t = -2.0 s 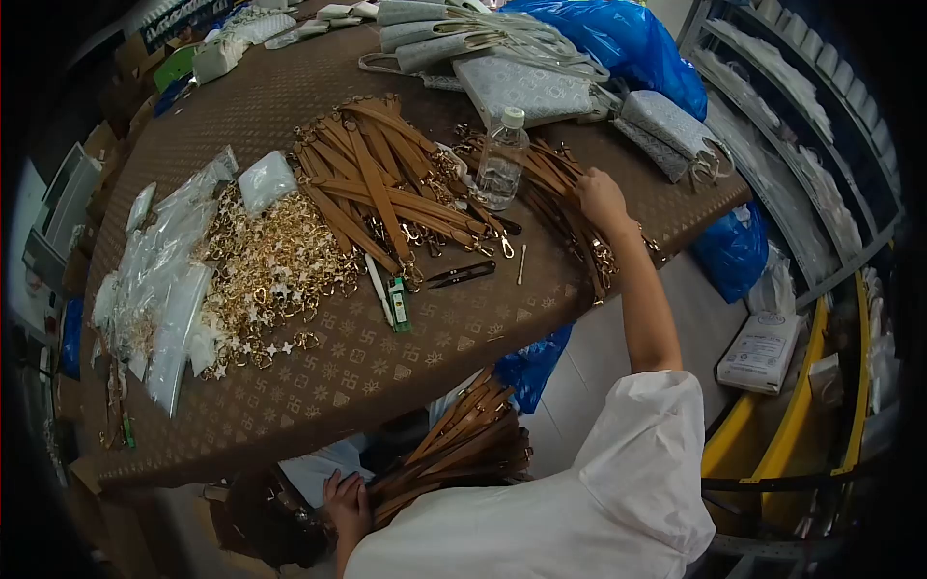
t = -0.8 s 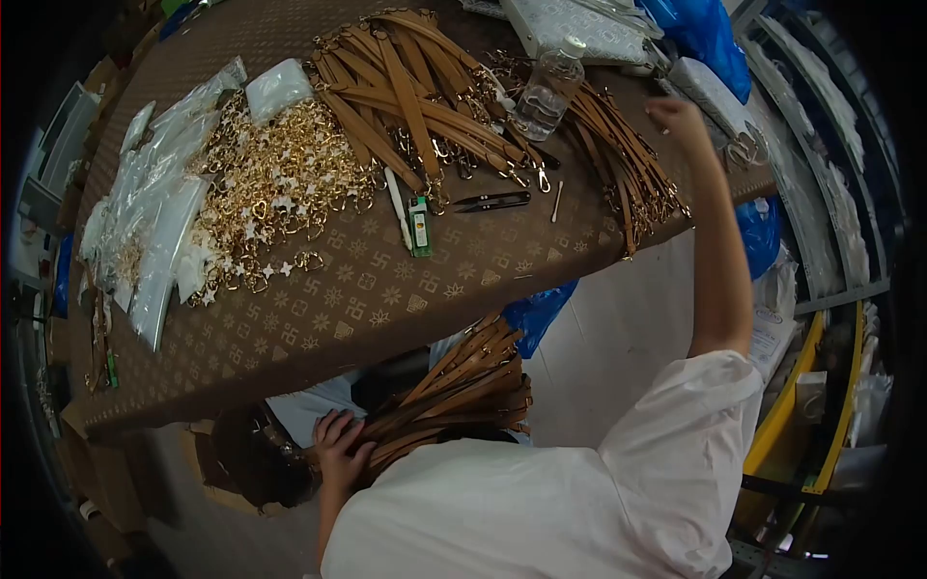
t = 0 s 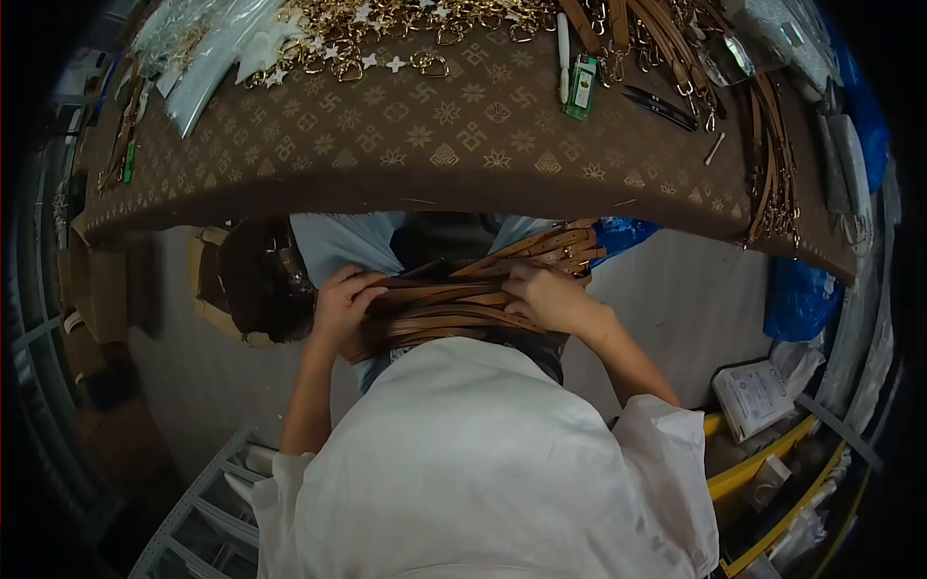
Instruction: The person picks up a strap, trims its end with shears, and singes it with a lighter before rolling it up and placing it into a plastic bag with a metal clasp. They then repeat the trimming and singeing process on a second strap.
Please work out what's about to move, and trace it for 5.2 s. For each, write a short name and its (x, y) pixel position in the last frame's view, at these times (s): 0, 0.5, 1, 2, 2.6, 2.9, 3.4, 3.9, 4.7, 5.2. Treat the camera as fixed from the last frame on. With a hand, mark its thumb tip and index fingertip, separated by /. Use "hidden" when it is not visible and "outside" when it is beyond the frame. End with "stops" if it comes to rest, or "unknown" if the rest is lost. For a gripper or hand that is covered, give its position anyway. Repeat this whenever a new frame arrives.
long brown leather strap: (442, 284) (490, 266) (554, 284) (449, 284) (466, 102) (552, 134) (540, 160) (506, 194) (508, 209) (424, 114)
black thread shears: (662, 107) (662, 107) (662, 107) (662, 107) (638, 93) (654, 127) (575, 228) (504, 240) (552, 246) (641, 159)
left hand: (381, 292)/(379, 275) (459, 293)/(460, 268) (357, 310)/(364, 319) (420, 282)/(446, 262) (419, 133)/(473, 148) (507, 148)/(544, 172) (509, 212)/(535, 181) (463, 258)/(487, 203) (475, 266)/(500, 214) (417, 162)/(424, 130)
right hand: (513, 309)/(510, 291) (528, 289)/(526, 274) (751, 268)/(748, 267) (486, 287)/(482, 293) (660, 105)/(665, 97) (667, 129)/(677, 124) (583, 214)/(597, 157) (502, 270)/(529, 206) (541, 269)/(570, 209) (660, 91)/(685, 84)

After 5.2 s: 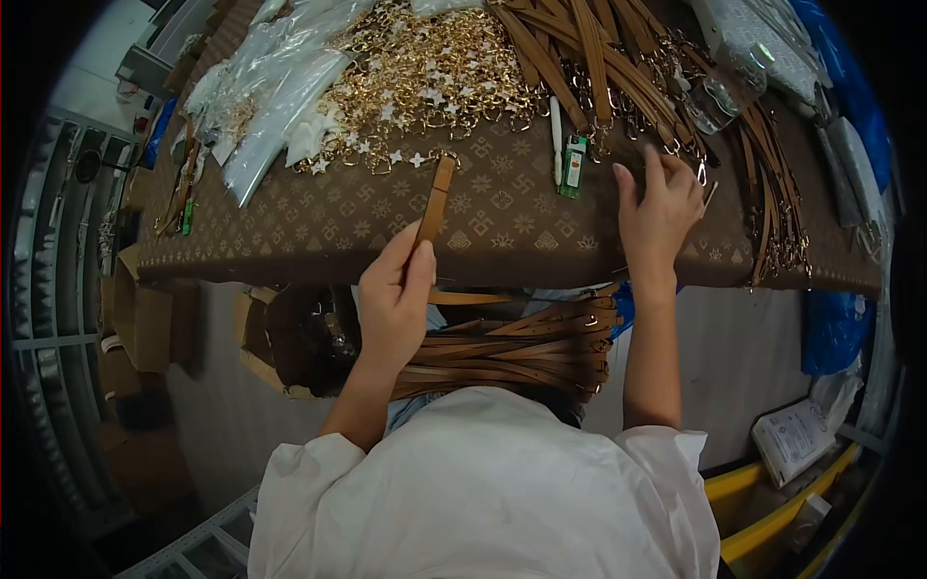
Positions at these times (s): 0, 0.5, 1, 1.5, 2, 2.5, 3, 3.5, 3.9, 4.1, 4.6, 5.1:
long brown leather strap: (433, 211) (432, 206) (445, 205) (450, 207) (450, 207) (434, 222) (475, 253) (585, 256) (608, 307) (590, 301) (565, 276) (331, 286)
black thread shears: (623, 221) (670, 163) stops
green lighter: (574, 166) (600, 153) (475, 243) (467, 264) (459, 250) (589, 192) (608, 201) stops
short brown leather strap: (594, 58) (594, 58) (594, 58) (594, 58) (594, 58) (594, 58) (594, 58) (594, 58) (585, 31) (540, 38) (383, 278) (336, 269)
left hand: (429, 250)/(435, 223) (429, 251)/(431, 218) (433, 254)/(430, 214) (433, 255)/(433, 215) (434, 257)/(435, 217) (432, 268)/(445, 235) (459, 296)/(479, 285) (449, 178)/(476, 162) (600, 85)/(579, 94) (509, 92)/(520, 107) (361, 291)/(392, 306) (293, 329)/(331, 359)
right hand: (636, 159)/(657, 147) (589, 160)/(600, 160) (472, 239)/(447, 268) (468, 222)/(457, 278) (466, 211)/(458, 270) (583, 193)/(598, 183) (476, 231)/(464, 247) (633, 288)/(620, 289) (663, 333)/(655, 323) (652, 325)/(644, 315) (422, 230)/(426, 218) (376, 217)/(356, 194)

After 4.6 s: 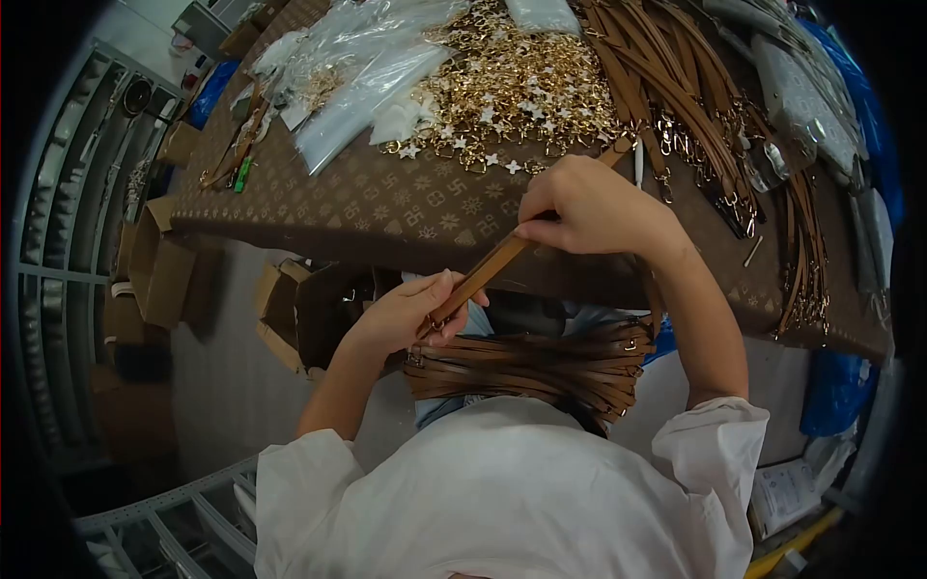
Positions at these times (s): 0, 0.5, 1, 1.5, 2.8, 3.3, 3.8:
long brown leather strap: (652, 297) (458, 268) (471, 298) (526, 336) (556, 223) (577, 262) (569, 296)
short brown leather strap: (485, 272) (474, 251) (465, 287) hidden (538, 203) (557, 261) (571, 312)
left hand: (459, 280)/(481, 301) (405, 305)/(432, 342) (454, 243)/(452, 198) (520, 342)/(507, 346) (456, 183)/(530, 240) (602, 361)/(592, 274) (519, 265)/(554, 329)
right hand: (532, 233)/(535, 223) (515, 211)/(507, 185) (491, 348)/(475, 353) (531, 350)/(535, 315) (609, 324)/(613, 297) (599, 342)/(585, 357) (607, 309)/(596, 289)

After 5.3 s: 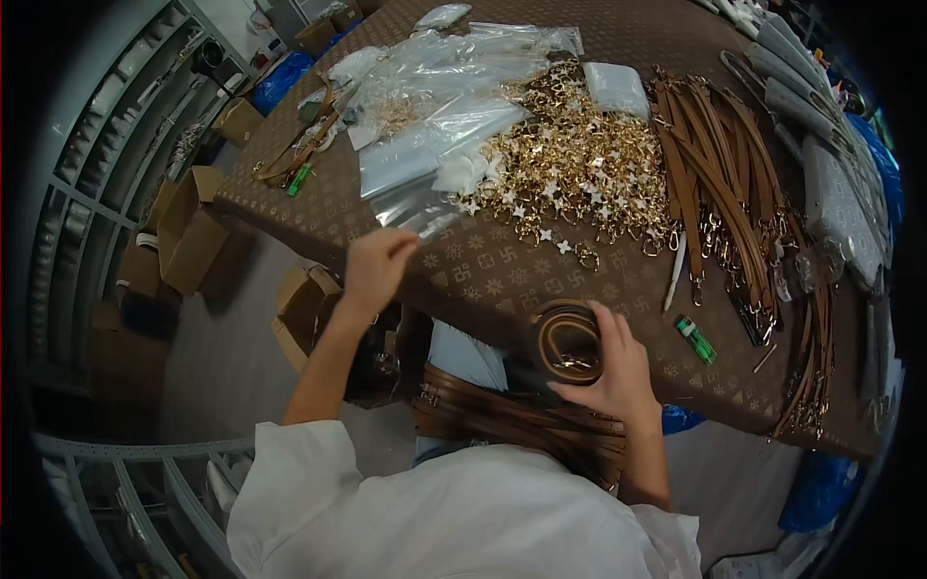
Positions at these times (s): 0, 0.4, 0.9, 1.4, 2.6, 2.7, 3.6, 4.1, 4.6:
long brown leather strap: (571, 342) (488, 361) (495, 361) (497, 370) (555, 341) (543, 346) (575, 336) (494, 304) (476, 253)
small clear plastic bag: (417, 211) (476, 243) (475, 247) (459, 259) (521, 308) (507, 309) (559, 294) (494, 292) (485, 269)
left hand: (412, 245)/(412, 238) (488, 292)/(487, 280) (502, 285)/(502, 286) (500, 302)/(499, 303) (551, 367)/(558, 359) (538, 361)/(542, 349) (502, 358)/(500, 343) (517, 330)/(532, 315) (473, 300)/(478, 354)
right hand: (562, 374)/(603, 297) (511, 398)/(505, 325) (511, 383)/(508, 315) (500, 383)/(488, 318) (536, 376)/(614, 311) (526, 380)/(594, 314) (541, 364)/(611, 307) (515, 360)/(547, 318) (577, 242)/(587, 241)

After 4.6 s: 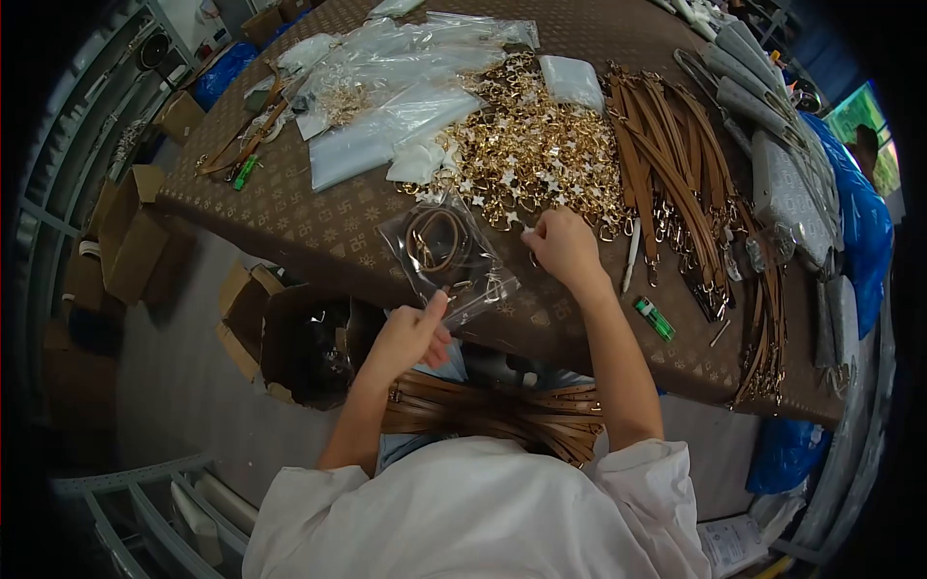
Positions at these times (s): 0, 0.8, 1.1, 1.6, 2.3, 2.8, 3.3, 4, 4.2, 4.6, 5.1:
long brown leather strap: (437, 242) (440, 243) (438, 242) (513, 316) (523, 384) (497, 374) (380, 359) hidden hidden hidden hidden
small clear plastic bag: (446, 258) (440, 252) (442, 247) (513, 314) (524, 373) (495, 370) (378, 358) hidden hidden hidden hidden
gold clasp with white charm: (530, 243) (476, 280) (491, 292) (520, 319) (521, 352) (521, 373) (398, 359) hidden hidden hidden hidden
left hand: (437, 290)/(443, 345) (460, 271)/(458, 269) (474, 285)/(467, 271) (473, 321)/(488, 306) (510, 367)/(519, 355) (442, 369)/(449, 365) (337, 357)/(337, 355) (508, 411)/(515, 408) (456, 395)/(456, 400) (407, 389)/(404, 392) (413, 399)/(409, 397)
right hand: (536, 229)/(546, 228) (494, 275)/(501, 274) (480, 305)/(471, 285) (554, 320)/(563, 301) (535, 364)/(544, 362) (542, 357)/(547, 357) (493, 368)/(495, 360) (557, 420)/(560, 407) (654, 417)/(654, 406) (730, 450)/(727, 440) (675, 452)/(674, 424)

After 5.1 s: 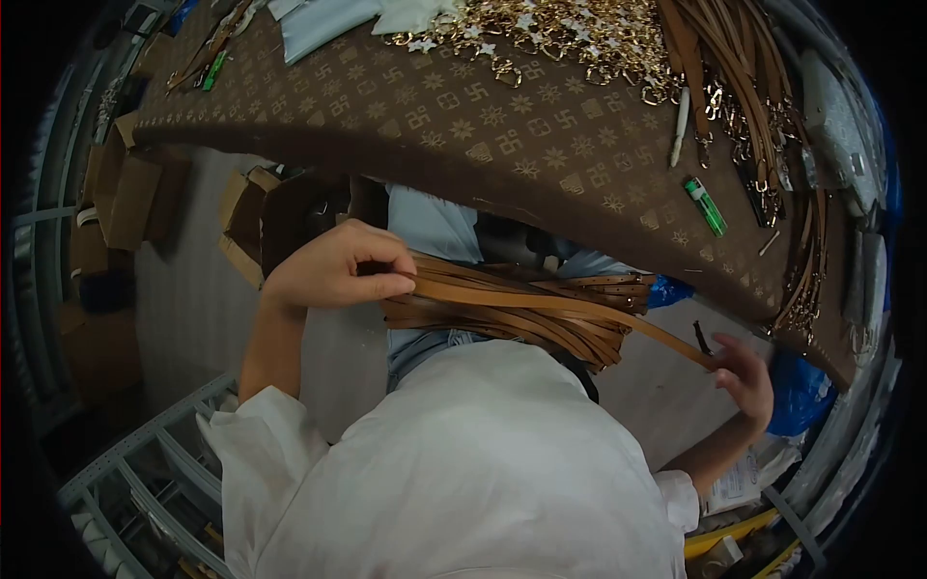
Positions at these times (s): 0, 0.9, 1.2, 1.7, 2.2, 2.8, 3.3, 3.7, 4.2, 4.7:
black thread shears: (756, 201) (756, 201) (754, 202) (726, 248) (609, 269) (606, 272) (621, 251) (626, 254) (632, 258) (638, 261)
long brown leather strap: (558, 305) (506, 112) (546, 156) (601, 205) (605, 212) (609, 221) (607, 213) (615, 214) (619, 221) (620, 222)
left hand: (408, 289)/(403, 286) (471, 134)/(515, 175) (502, 171)/(543, 203) (575, 252)/(605, 237) unknown
right hand: (716, 375)/(715, 340) (701, 202)/(704, 196) (755, 199)/(761, 198) (741, 243)/(714, 225) (601, 288)/(628, 241) (599, 289)/(629, 249) (611, 272)/(641, 227) (611, 276)/(644, 230) unknown

